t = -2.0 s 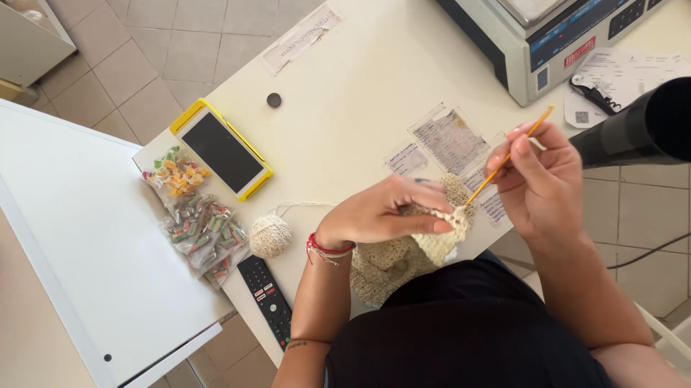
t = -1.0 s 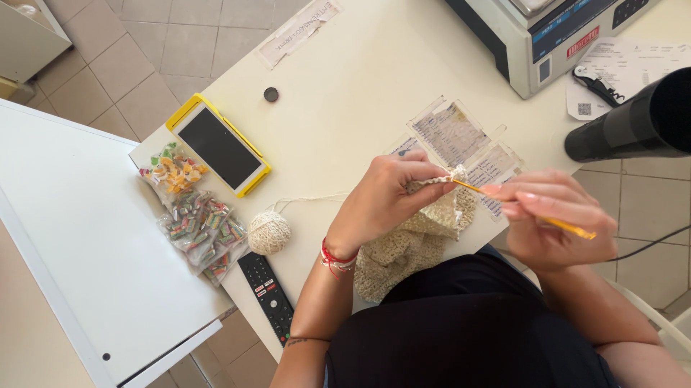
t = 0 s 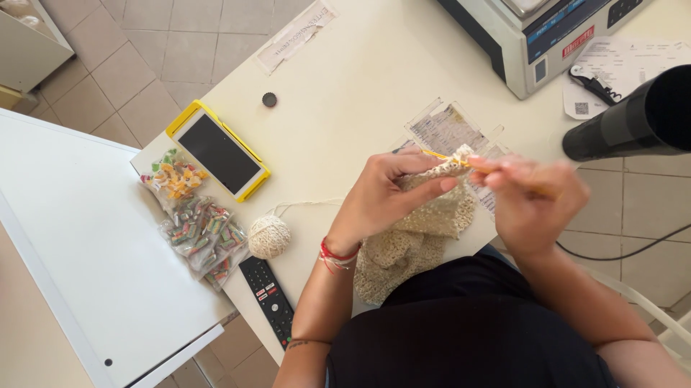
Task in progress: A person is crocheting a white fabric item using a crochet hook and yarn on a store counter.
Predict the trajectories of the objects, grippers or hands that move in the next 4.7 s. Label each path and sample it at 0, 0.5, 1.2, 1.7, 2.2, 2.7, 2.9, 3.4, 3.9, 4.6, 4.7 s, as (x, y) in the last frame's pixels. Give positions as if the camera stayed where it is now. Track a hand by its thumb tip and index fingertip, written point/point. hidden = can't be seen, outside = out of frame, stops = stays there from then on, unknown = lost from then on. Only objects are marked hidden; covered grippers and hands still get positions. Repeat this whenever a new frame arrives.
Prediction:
orange crochet hook: (491, 174) (515, 142) (499, 175) (502, 166) (485, 169) (485, 137) (494, 144) (484, 153) (506, 169) (529, 172) (520, 173)
cream crocheted fabric: (415, 233) (414, 233) (414, 235) (409, 247) (416, 242) (430, 227) (433, 231) (415, 252) (413, 261) (431, 256) (432, 255)
tall black cup: (639, 119) (639, 119) (639, 119) (639, 119) (639, 119) (639, 119) (658, 109) (585, 125) (569, 139) (637, 99) (637, 99)
left hand: (453, 185)/(462, 169) (442, 177)/(448, 174) (449, 188)/(462, 169) (436, 241)/(413, 240) (451, 206)/(447, 208) (430, 157)/(408, 187) (434, 161)/(412, 190) (428, 175)/(428, 188) (443, 183)/(443, 195) (472, 196)/(472, 190) (476, 201)/(470, 186)
right hand: (491, 173)/(506, 175) (523, 133)/(532, 132) (498, 174)/(499, 179) (514, 150)/(507, 148) (501, 157)/(504, 160) (590, 166)/(655, 154) (592, 139)/(670, 121) (577, 162)/(603, 148) (553, 202)/(539, 179) (482, 183)/(483, 167) (481, 184)/(485, 167)

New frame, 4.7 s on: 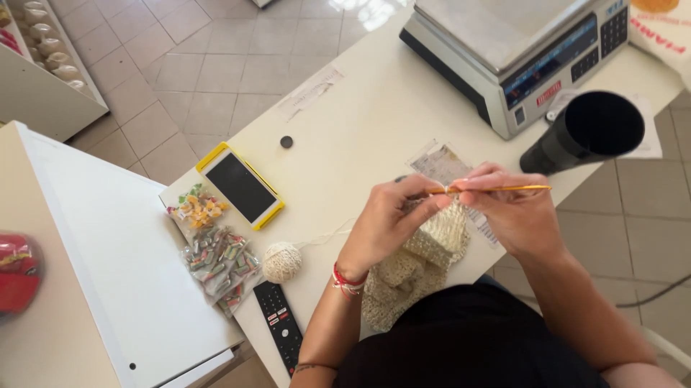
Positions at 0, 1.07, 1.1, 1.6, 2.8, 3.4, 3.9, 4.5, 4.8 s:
orange crochet hook: (491, 189) (553, 197) (553, 199) (518, 229) (502, 210) (499, 184) (493, 185) (513, 179) (516, 222)
left hand: (452, 207)/(448, 197) (448, 209)/(457, 193) (447, 209)/(457, 192) (447, 205)/(453, 192) (440, 197)/(444, 177) (444, 223)/(446, 224) (432, 249)/(441, 240) (446, 226)/(454, 222) (443, 218)/(451, 213)
right hand: (460, 199)/(463, 185) (512, 194)/(551, 190) (510, 194)/(550, 192) (479, 208)/(502, 216) (486, 207)/(500, 214) (496, 185)/(521, 170) (496, 182)/(504, 163) (507, 179)/(531, 165) (494, 222)/(522, 219)

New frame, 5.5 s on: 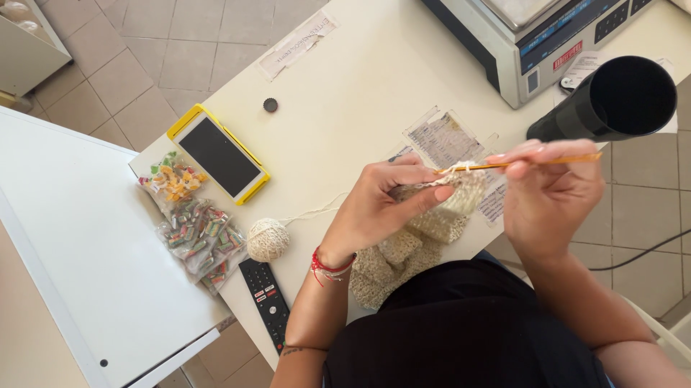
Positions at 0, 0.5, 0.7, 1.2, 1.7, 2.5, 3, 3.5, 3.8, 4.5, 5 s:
orange crochet hook: (518, 163) (522, 161) (504, 205) (536, 156) (518, 158) (487, 239) (500, 180) (543, 150) (533, 158) (544, 165) (494, 163)
cream crocheted fabric: (415, 241) (417, 239) (417, 238) (415, 248) (413, 249) (415, 250) (425, 239) (421, 235) (424, 238) (416, 256) (412, 248)
left hand: (448, 193)/(457, 183) (445, 185)/(452, 172) (441, 177)/(447, 159) (443, 213)/(458, 208) (452, 205)/(461, 202) (450, 190)/(455, 181) (468, 191)/(466, 180) (449, 183)/(458, 185) (449, 179)/(455, 167) (454, 223)/(469, 208) (452, 219)/(461, 216)
right hand: (515, 164)/(538, 159) (520, 162)/(540, 157) (488, 200)/(507, 208) (537, 157)/(552, 139) (522, 150)/(534, 144) (466, 235)/(482, 244) (487, 179)/(499, 191) (542, 146)/(561, 145) (527, 155)/(545, 157) (538, 171)/(553, 156) (499, 156)/(502, 158)

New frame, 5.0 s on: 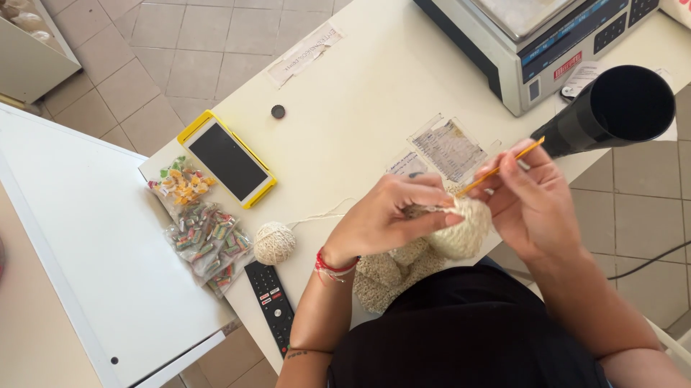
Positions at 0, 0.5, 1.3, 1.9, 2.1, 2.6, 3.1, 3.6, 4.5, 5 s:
orange crochet hook: (498, 168) (531, 173) (485, 205) (535, 148) (518, 149) (525, 188) (534, 169) (521, 166) (523, 177) (503, 164)
cream crocheted fabric: (419, 250) (424, 236) (418, 246) (431, 236) (433, 233) (436, 240) (430, 251) (428, 247) (436, 240) (437, 234)
left hand: (458, 222)/(466, 219) (453, 189)/(451, 186) (458, 191)/(455, 175) (454, 184)/(464, 169) (452, 183)/(461, 168) (462, 193)/(477, 182) (457, 232)/(458, 238) (452, 218)/(457, 221) (463, 197)/(473, 186) (463, 187)/(453, 136)
right hand: (503, 162)/(505, 163) (545, 169)/(550, 165) (474, 196)/(487, 202) (545, 135)/(546, 142) (531, 140)/(535, 145) (529, 188)/(533, 193) (553, 154)/(540, 156) (536, 148)/(530, 151) (537, 176)/(541, 172) (512, 165)/(522, 162)

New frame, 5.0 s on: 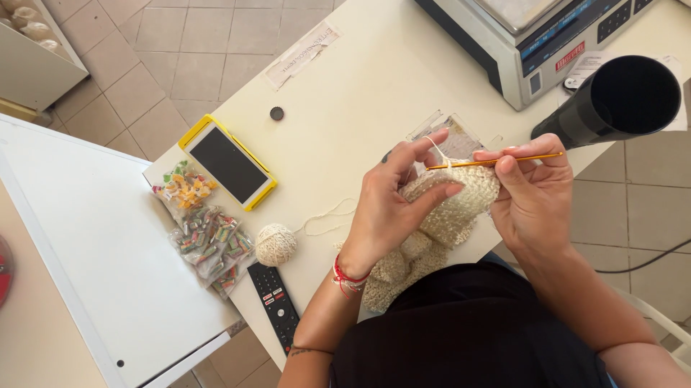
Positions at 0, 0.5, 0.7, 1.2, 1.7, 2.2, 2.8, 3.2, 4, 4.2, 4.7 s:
orange crochet hook: (497, 161) (491, 151) (504, 148) (536, 162) (483, 205) (544, 145) (496, 186) (513, 143) (548, 158) (551, 159) (517, 159)
cream crocheted fabric: (430, 233) (421, 231) (425, 228) (427, 233) (421, 244) (429, 233) stops
left hand: (455, 185)/(444, 134) (444, 187)/(441, 195) (448, 188)/(453, 193) (450, 181)/(454, 181) (451, 179)/(452, 170) (456, 182)/(455, 195) (441, 163)/(441, 150) (457, 186)/(462, 184) (456, 194)/(469, 189) (456, 194)/(471, 187) (462, 188)/(465, 190)
right hand: (505, 161)/(517, 157) (494, 150)/(507, 147) (508, 145)/(518, 142) (531, 159)/(555, 153) (467, 194)/(483, 202) (550, 136)/(563, 137) (490, 178)/(512, 186) (524, 132)/(529, 134) (562, 147)/(566, 146) (561, 150)/(569, 148) (530, 150)/(538, 152)

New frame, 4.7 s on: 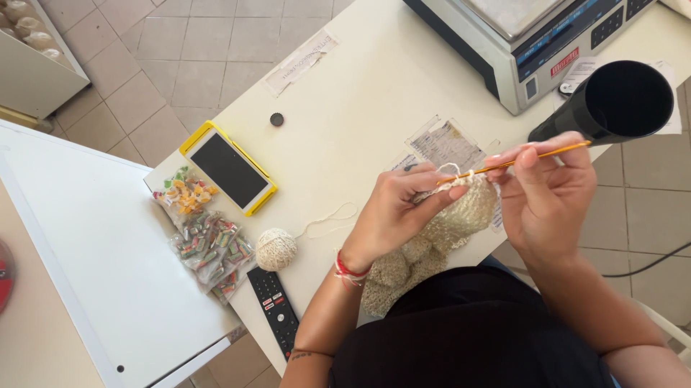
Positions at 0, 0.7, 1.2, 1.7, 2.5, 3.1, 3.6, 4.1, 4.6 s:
orange crochet hook: (514, 162) (498, 175) (512, 167) (497, 173) (548, 163) (495, 193) (519, 151) (497, 183) (540, 149)
cream crocheted fabric: (430, 239) (428, 241) (420, 254) (428, 241) (431, 235) (426, 238) (439, 231) (429, 236) (438, 237)
left hand: (461, 190)/(463, 193) (456, 190)/(465, 178) (452, 233)/(447, 237) (463, 202)/(461, 210) (442, 184)/(448, 186) (451, 189)/(461, 189) (450, 184)/(457, 180) (449, 180)/(460, 168) (453, 197)/(466, 206)
right hand: (527, 153)/(535, 155) (502, 178)/(517, 178) (524, 151)/(518, 148) (509, 166)/(512, 165) (562, 154)/(569, 153) (502, 189)/(510, 195) (535, 139)/(536, 150) (507, 180)/(505, 189) (559, 130)/(550, 137)

